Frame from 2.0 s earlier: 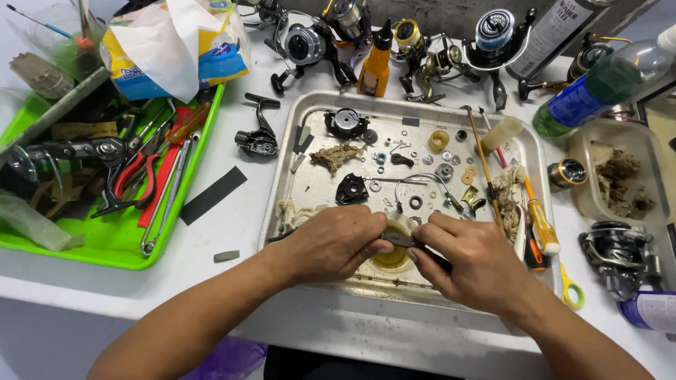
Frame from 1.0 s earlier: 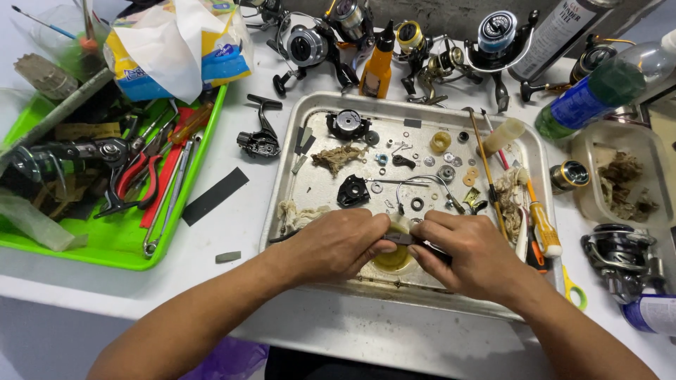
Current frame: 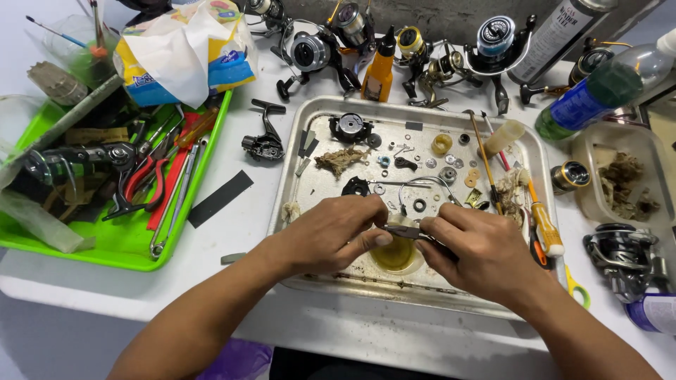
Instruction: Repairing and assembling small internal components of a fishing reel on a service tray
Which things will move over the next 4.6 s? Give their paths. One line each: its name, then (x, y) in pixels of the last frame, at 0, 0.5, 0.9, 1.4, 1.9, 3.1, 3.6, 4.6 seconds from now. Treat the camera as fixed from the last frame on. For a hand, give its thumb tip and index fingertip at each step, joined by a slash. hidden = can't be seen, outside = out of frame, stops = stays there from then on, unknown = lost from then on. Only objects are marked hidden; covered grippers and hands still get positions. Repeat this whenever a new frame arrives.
dark-handled pliers: (409, 232) (411, 235) (410, 236) (407, 239) (408, 238) (408, 241) (407, 246) (410, 247)
left hand: (390, 233)/(387, 225) (391, 237)/(386, 235) (390, 239)/(399, 233) (393, 243)/(377, 245) (394, 242)/(382, 243) (393, 244)/(387, 245) (392, 250)/(384, 245) (396, 246)/(393, 253)
right hand: (419, 241)/(421, 231) (420, 244)/(427, 237) (422, 247)/(422, 234) (417, 249)/(421, 237) (413, 247)/(419, 240) (415, 244)/(417, 233) (416, 252)/(423, 245) (422, 246)/(431, 241)

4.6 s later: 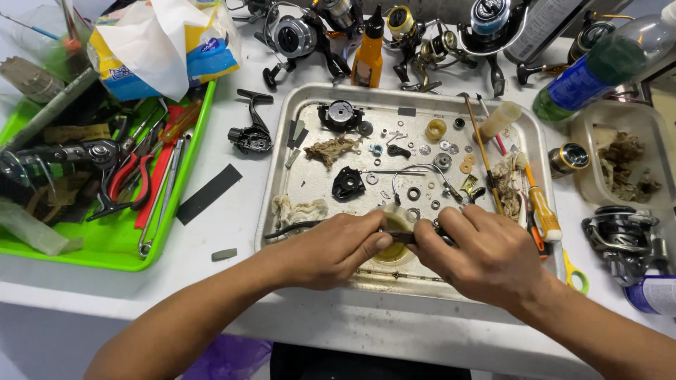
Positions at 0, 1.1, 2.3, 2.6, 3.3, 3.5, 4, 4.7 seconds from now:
dark-handled pliers: (405, 237) (410, 252) (409, 246) (408, 247) (409, 250) (409, 234) (408, 236) (411, 240)
small metal bearing: hidden (391, 251) (392, 245) (392, 244) (392, 243) (385, 226) (386, 229) (388, 232)
left hand: (389, 238)/(387, 245) (399, 279)/(405, 227) (400, 265)/(384, 246) (401, 263)/(383, 247) (399, 258)/(392, 241) (397, 242)/(391, 227) (398, 243)/(390, 231) (396, 249)/(392, 234)
right hand: (417, 237)/(426, 231) (422, 253)/(405, 260) (415, 255)/(410, 254) (417, 255)/(409, 253) (418, 255)/(418, 271) (410, 238)/(427, 227) (411, 243)/(420, 230) (414, 248)/(412, 245)

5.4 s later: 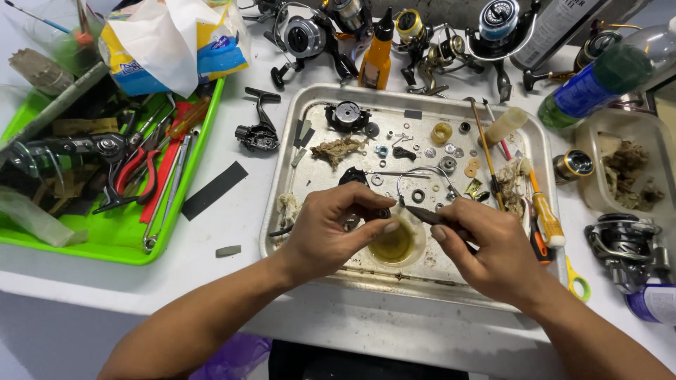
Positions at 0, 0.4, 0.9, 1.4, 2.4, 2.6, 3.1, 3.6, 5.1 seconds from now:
dark-handled pliers: (429, 216) (420, 229) (425, 233) (423, 235) (418, 236) (416, 236) (417, 238) (417, 233) (495, 182)
small metal bearing: (384, 214) (389, 218) (396, 222) (401, 228) (399, 231) hidden hidden hidden (384, 216)
left hand: (392, 225)/(392, 207) (398, 233)/(399, 211) (396, 232)/(410, 214) (399, 240)/(414, 218) (397, 241)/(403, 228) (400, 241)/(402, 231) (396, 244)/(398, 238) (397, 231)/(392, 232) (378, 222)/(393, 216)
right hand: (437, 227)/(430, 222) (429, 242)/(430, 236) (436, 247)/(435, 238) (430, 246)/(440, 233) (419, 238)/(437, 238) (422, 248)/(425, 245) (421, 249)/(425, 235) (416, 235)/(434, 235) (499, 194)/(502, 194)

